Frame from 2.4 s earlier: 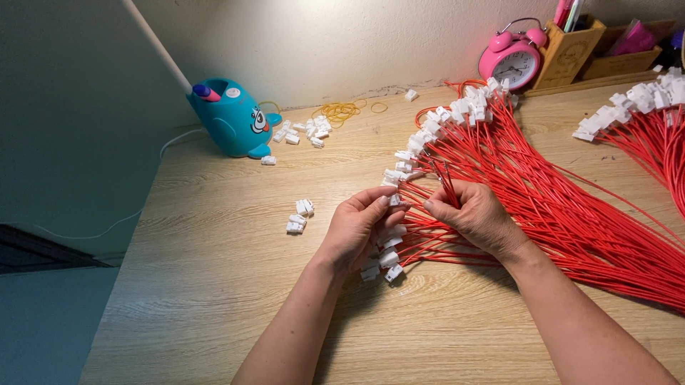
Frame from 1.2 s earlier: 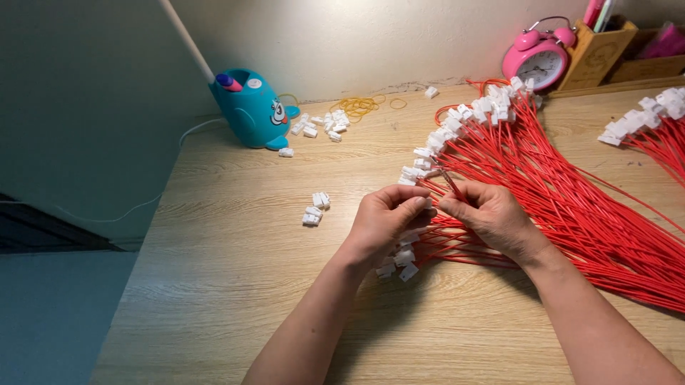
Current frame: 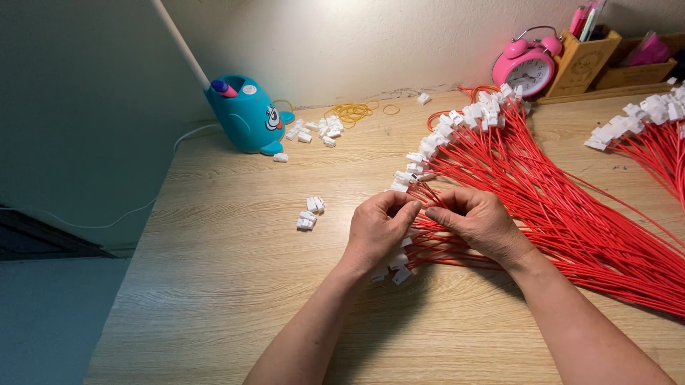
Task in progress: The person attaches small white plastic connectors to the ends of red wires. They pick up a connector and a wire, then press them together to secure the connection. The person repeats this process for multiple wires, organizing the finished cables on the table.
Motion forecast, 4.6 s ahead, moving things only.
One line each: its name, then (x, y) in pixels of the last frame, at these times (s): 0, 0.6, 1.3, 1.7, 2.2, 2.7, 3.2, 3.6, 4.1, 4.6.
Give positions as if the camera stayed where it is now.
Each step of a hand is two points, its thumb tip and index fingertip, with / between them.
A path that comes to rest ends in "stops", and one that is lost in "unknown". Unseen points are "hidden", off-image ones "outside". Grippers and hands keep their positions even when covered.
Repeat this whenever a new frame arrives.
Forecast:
small bunch of red wires: (435, 199) (439, 193) (438, 194) (437, 193) (444, 187) (448, 194) (453, 198) stops
white plastic connector: (319, 203) (319, 203) (331, 208) (358, 191) (397, 196) (406, 200) (409, 204) (409, 206) (414, 209) (419, 206)
left hand: (417, 202)/(418, 200) (320, 215)/(325, 186) (329, 212)/(331, 203) (361, 202)/(356, 179) (396, 208)/(395, 187) (411, 211)/(408, 192) (414, 213)/(410, 195) (413, 213)/(408, 198) (417, 217)/(418, 199) (417, 208)/(419, 193)
right hand: (422, 211)/(422, 207) (431, 202)/(431, 204) (429, 203)/(430, 204) (428, 202)/(428, 204) (431, 197)/(430, 200) (430, 198)/(430, 207) (433, 210)/(436, 216) stops

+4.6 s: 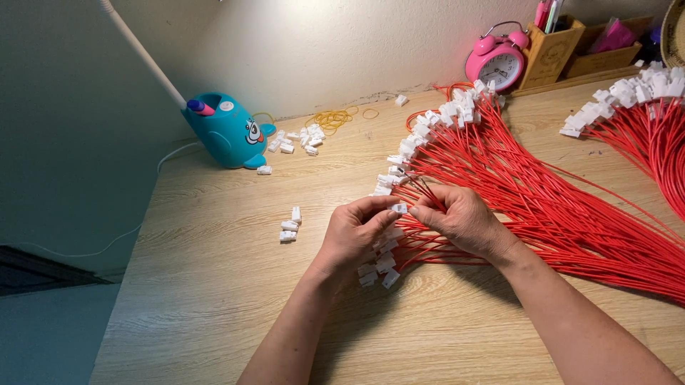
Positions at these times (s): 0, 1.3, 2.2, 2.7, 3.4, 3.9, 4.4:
small bunch of red wires: (431, 198) (417, 199) (409, 197) (418, 196) stops
white plastic connector: (296, 214) (296, 214) (296, 214) (296, 214) (337, 204) (370, 196) (379, 197)
left hand: (398, 211)/(399, 195) (401, 221)/(401, 207) (391, 206)/(389, 195) (287, 204)/(287, 189) (322, 196)/(327, 182) (362, 194)/(366, 184) (372, 200)/(374, 189)

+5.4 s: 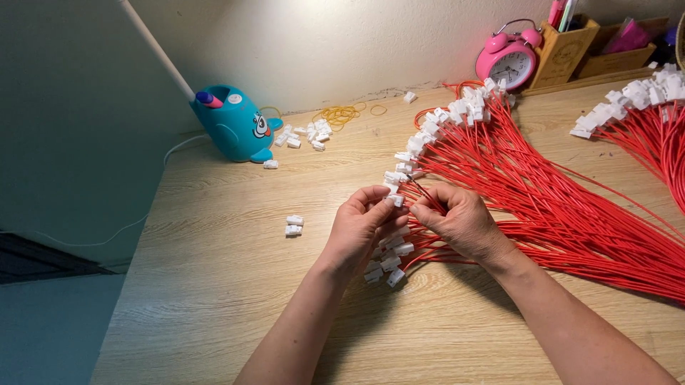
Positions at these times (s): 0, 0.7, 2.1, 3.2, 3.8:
small bunch of red wires: (430, 199) (430, 197) (414, 196) (424, 193) (443, 185)
white plastic connector: (294, 220) (294, 220) (294, 220) (338, 193) (363, 184)
left hand: (392, 201)/(389, 192) (396, 202)/(394, 190) (393, 197)/(395, 194) (342, 199)/(340, 189) (366, 188)/(363, 171)
right hand: (412, 205)/(413, 205) (413, 202)/(411, 201) (403, 205)/(399, 207) (415, 194)/(413, 206) (422, 193)/(422, 195)

